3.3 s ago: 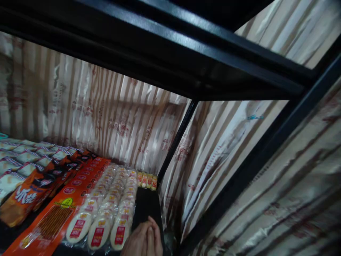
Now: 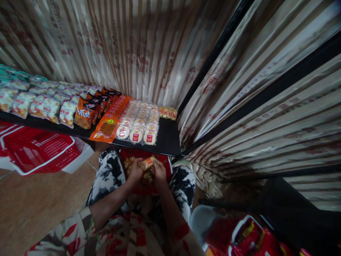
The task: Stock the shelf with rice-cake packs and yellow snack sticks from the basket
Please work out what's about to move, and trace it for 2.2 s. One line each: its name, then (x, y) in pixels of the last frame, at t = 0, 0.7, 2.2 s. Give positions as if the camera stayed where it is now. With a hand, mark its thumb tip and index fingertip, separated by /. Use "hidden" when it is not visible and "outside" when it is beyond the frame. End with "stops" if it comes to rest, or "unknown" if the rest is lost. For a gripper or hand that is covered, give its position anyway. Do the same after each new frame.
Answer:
yellow wrapped snack stick: (148, 163) (152, 161) (169, 138)
right hand: (153, 160)/(154, 163) (155, 163)/(155, 163) (167, 143)/(170, 138)

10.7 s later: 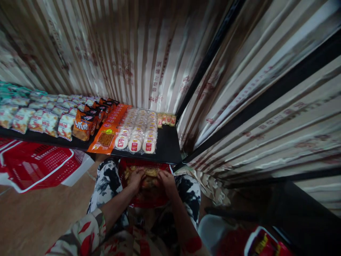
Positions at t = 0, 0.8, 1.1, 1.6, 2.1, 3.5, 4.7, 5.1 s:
yellow wrapped snack stick: (152, 172) (155, 167) (156, 164) (162, 159) (166, 153) (169, 139) (172, 130) (170, 128)
left hand: (146, 171)/(144, 169) (149, 166)/(151, 159) (152, 162)/(156, 156) (159, 156)/(165, 150) (163, 150)/(170, 145) (165, 143)/(165, 138) (167, 138)/(169, 134) (167, 136)/(170, 133)
right hand: (158, 170)/(157, 175) (160, 172)/(161, 166) (161, 169)/(160, 166) (160, 165)/(162, 162) (163, 159)/(166, 153) (171, 143)/(178, 138) (170, 131)/(171, 132) (171, 129)/(171, 131)

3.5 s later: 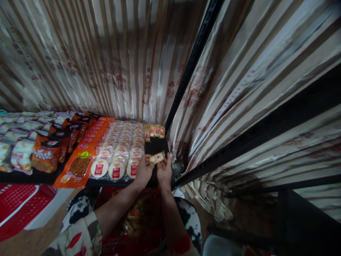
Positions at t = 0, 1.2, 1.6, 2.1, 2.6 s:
yellow wrapped snack stick: (157, 158) (160, 145) (158, 143) (157, 140) (156, 145)
left hand: (151, 164)/(151, 158) (155, 155)/(156, 151) (155, 153)/(158, 148) (154, 149)/(157, 145) (154, 150)/(152, 140)
right hand: (158, 163)/(167, 154) (158, 147)/(159, 146) (159, 144)/(159, 145) (159, 143)/(160, 144) (160, 142)/(164, 139)

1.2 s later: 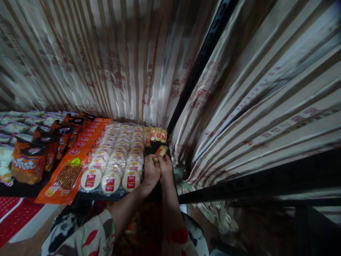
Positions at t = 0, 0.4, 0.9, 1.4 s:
yellow wrapped snack stick: (161, 152) (159, 149) (158, 145) (157, 152)
left hand: (155, 163)/(157, 158) (155, 160)/(158, 155) (154, 156)/(158, 152) (154, 157)/(152, 145)
right hand: (158, 155)/(160, 153) (159, 150)/(160, 151) (160, 150)/(161, 150) (160, 149)/(166, 145)

